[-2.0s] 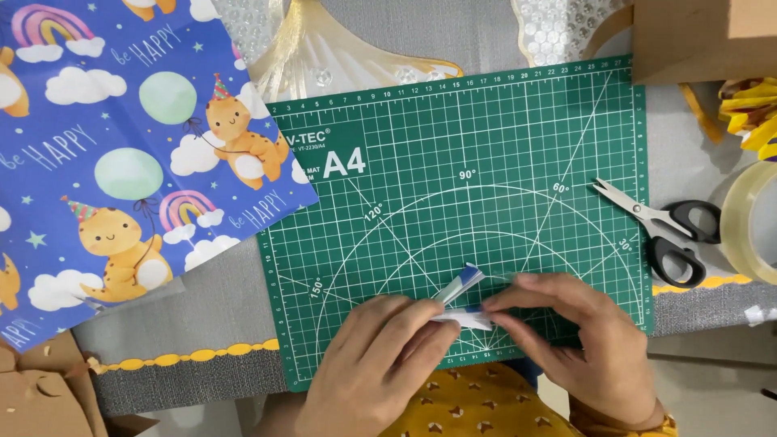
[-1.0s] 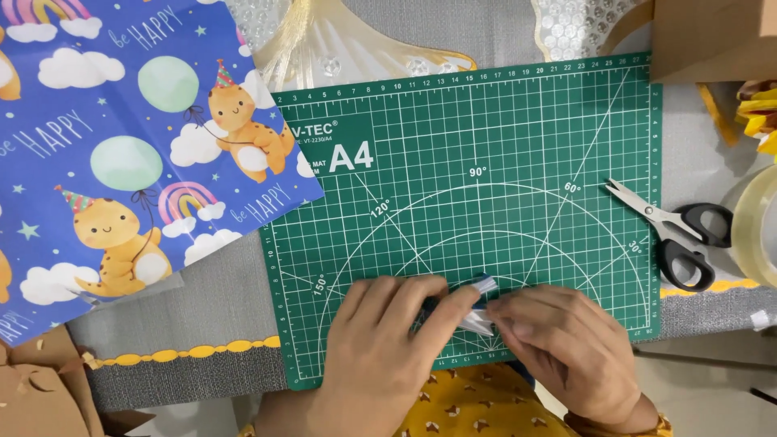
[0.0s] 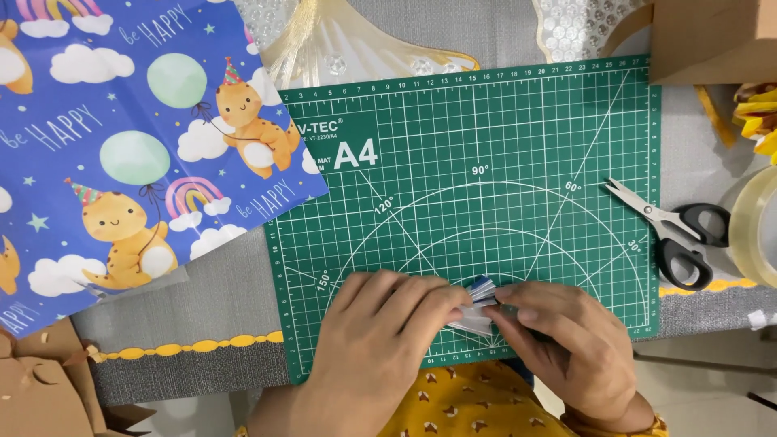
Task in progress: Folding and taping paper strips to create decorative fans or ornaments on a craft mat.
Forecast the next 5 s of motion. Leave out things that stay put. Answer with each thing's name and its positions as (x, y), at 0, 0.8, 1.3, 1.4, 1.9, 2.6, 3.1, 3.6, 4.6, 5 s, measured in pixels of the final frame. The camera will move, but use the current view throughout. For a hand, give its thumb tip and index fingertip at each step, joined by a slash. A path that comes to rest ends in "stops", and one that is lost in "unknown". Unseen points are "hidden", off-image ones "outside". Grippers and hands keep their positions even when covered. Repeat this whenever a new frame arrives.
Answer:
left hand: (459, 311)/(460, 299) (447, 301)/(462, 293) (423, 306)/(453, 299) (428, 309)/(450, 305) (431, 325)/(437, 321) (452, 339)/(453, 319) (475, 320)/(472, 323) (444, 315)/(454, 314) (447, 317)/(448, 318) (451, 319)/(450, 316)
right hand: (491, 318)/(523, 307) (488, 318)/(498, 288) (498, 316)/(520, 320) (494, 316)/(525, 322) (490, 316)/(530, 335) (490, 319)/(536, 336) (492, 320)/(537, 344) (505, 323)/(535, 309) (494, 314)/(496, 315) (490, 300)/(497, 308)

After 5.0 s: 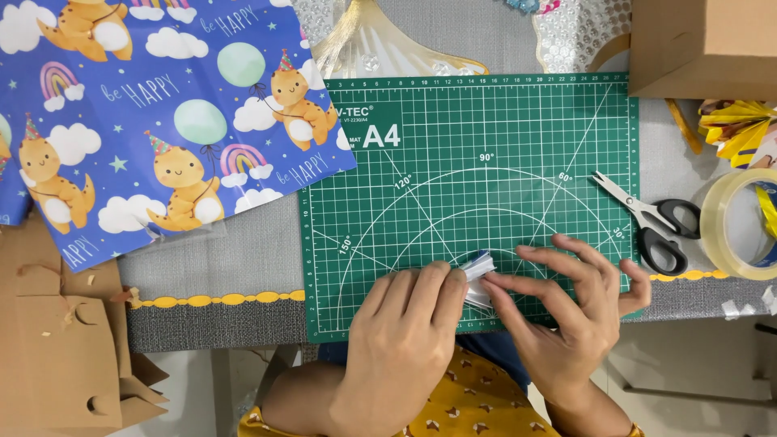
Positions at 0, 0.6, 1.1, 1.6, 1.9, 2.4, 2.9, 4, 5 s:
left hand: (457, 281)/(455, 278) (456, 281)/(461, 277) (452, 280)/(464, 281) (476, 283)/(467, 283) (478, 282)/(464, 282) (464, 287)/(464, 285) (459, 295)/(462, 272) (456, 284)/(456, 290) (457, 284)/(455, 291)
right hand: (491, 271)/(497, 277) (480, 269)/(503, 272) (488, 277)/(503, 273) (495, 270)/(508, 278) (494, 276)/(513, 275) (488, 277)/(501, 279) (486, 274)/(507, 281) (492, 285)/(486, 276) (486, 289)/(502, 284)

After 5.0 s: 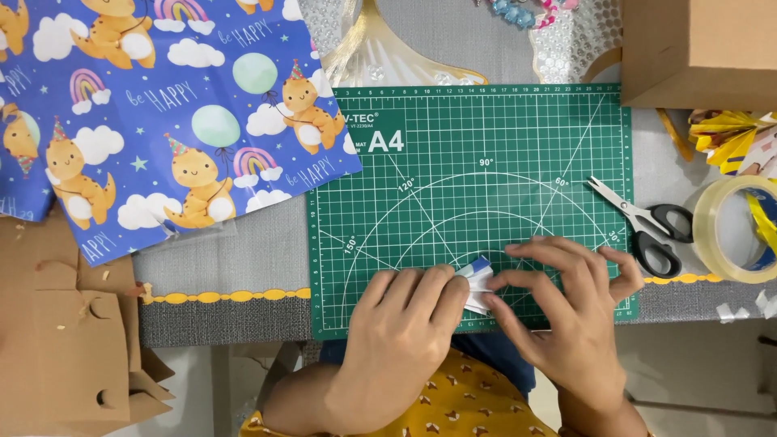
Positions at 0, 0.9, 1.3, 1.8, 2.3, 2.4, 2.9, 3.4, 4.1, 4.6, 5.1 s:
small pleated blue paper fan: (476, 284) (476, 284) (474, 283) (474, 283) (472, 286) (483, 296) (462, 258) (468, 260) (463, 273) (462, 282) (459, 286)
left hand: (458, 282)/(456, 289) (464, 289)/(454, 287) (450, 289)/(452, 289) (449, 284)/(452, 288) (455, 286)/(449, 287) (467, 299)/(457, 300) (428, 264)/(431, 237) (455, 253)/(440, 258) (470, 315)/(447, 256) (441, 286)/(442, 280) (448, 275)/(439, 299)
right hand: (486, 288)/(501, 283) (484, 283)/(485, 290) (479, 286)/(492, 283) (487, 278)/(498, 279) (502, 311)/(527, 287) (481, 327)/(499, 305) (498, 291)/(517, 262) (477, 286)/(495, 281) (473, 306)/(497, 298) (471, 288)/(474, 271) (475, 273)/(466, 279)

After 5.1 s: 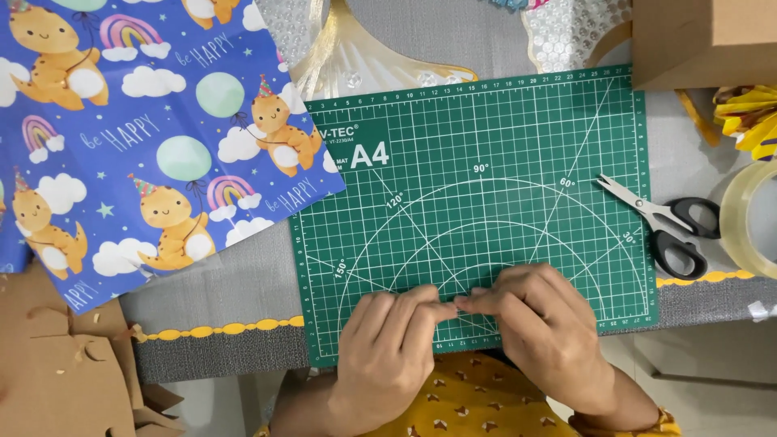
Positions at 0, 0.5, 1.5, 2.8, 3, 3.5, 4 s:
small pleated blue paper fan: (459, 305) (483, 294) (481, 294) (447, 301) (444, 305) (434, 297) (473, 297)
left hand: (446, 293)/(438, 319) (474, 315)/(456, 295) (451, 314)/(442, 283) (418, 315)/(396, 290) (412, 320)/(391, 294) (391, 306)/(360, 277) (347, 286)/(316, 271)
right hand: (475, 289)/(466, 297) (495, 305)/(504, 282) (506, 309)/(530, 278) (480, 338)/(504, 283) (480, 343)/(506, 286) (485, 321)/(519, 280) (530, 328)/(543, 308)

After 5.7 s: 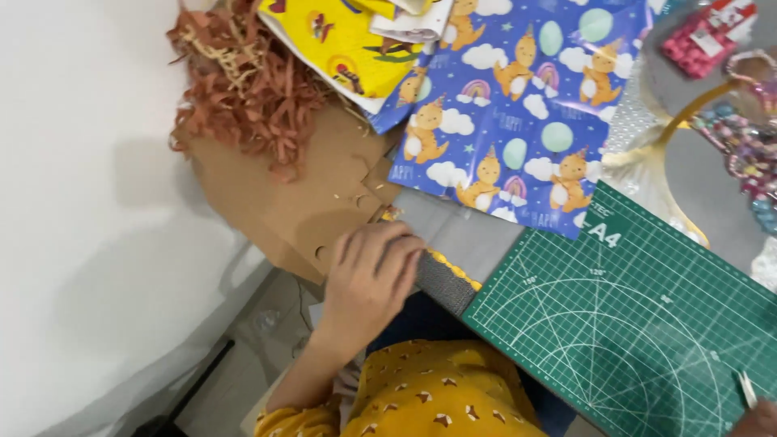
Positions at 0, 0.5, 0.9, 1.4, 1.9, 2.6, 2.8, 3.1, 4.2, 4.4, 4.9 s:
blue dinosaur wrapping paper sheet with white back: (528, 85) (528, 85) (528, 85) (557, 35) (513, 45) (487, 62) (441, 12) (548, 56) (635, 232) (624, 239) (662, 241)
right hand: (703, 387)/(711, 390) (554, 354)/(554, 347) (563, 346)/(560, 345) (569, 355)/(565, 351) (575, 356)/(566, 353) (550, 353)/(548, 349) (551, 354)/(551, 348) (704, 425)/(707, 338) (694, 406)/(711, 364) (748, 427)/(771, 399) outside

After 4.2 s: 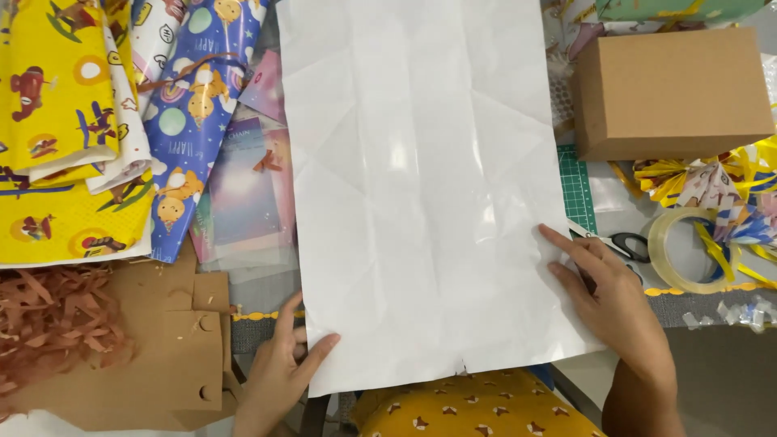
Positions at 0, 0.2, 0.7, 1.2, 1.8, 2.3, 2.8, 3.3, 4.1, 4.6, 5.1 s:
brown cardboard box: (671, 95) (671, 95) (671, 95) (662, 96) (771, 80) (454, 165) (444, 168) (447, 175) (441, 182) stops
left hand: (331, 336)/(300, 290) (296, 315)/(254, 284) (427, 384)/(440, 297) (396, 378)/(441, 306) (389, 358)/(447, 317) (413, 373)/(441, 335) (422, 364)/(420, 308) (409, 307)/(412, 260) (405, 303)/(405, 265) (397, 273)/(392, 222) (436, 366)/(428, 291)
right hand: (557, 268)/(545, 229) (587, 258)/(581, 228) (631, 238)/(641, 210) (744, 69)/(734, 86) outside (516, 152)/(513, 131) (456, 222)/(436, 181) (463, 225)/(446, 165) (461, 231)/(438, 207) (511, 235)/(536, 183) (487, 244)/(502, 204)

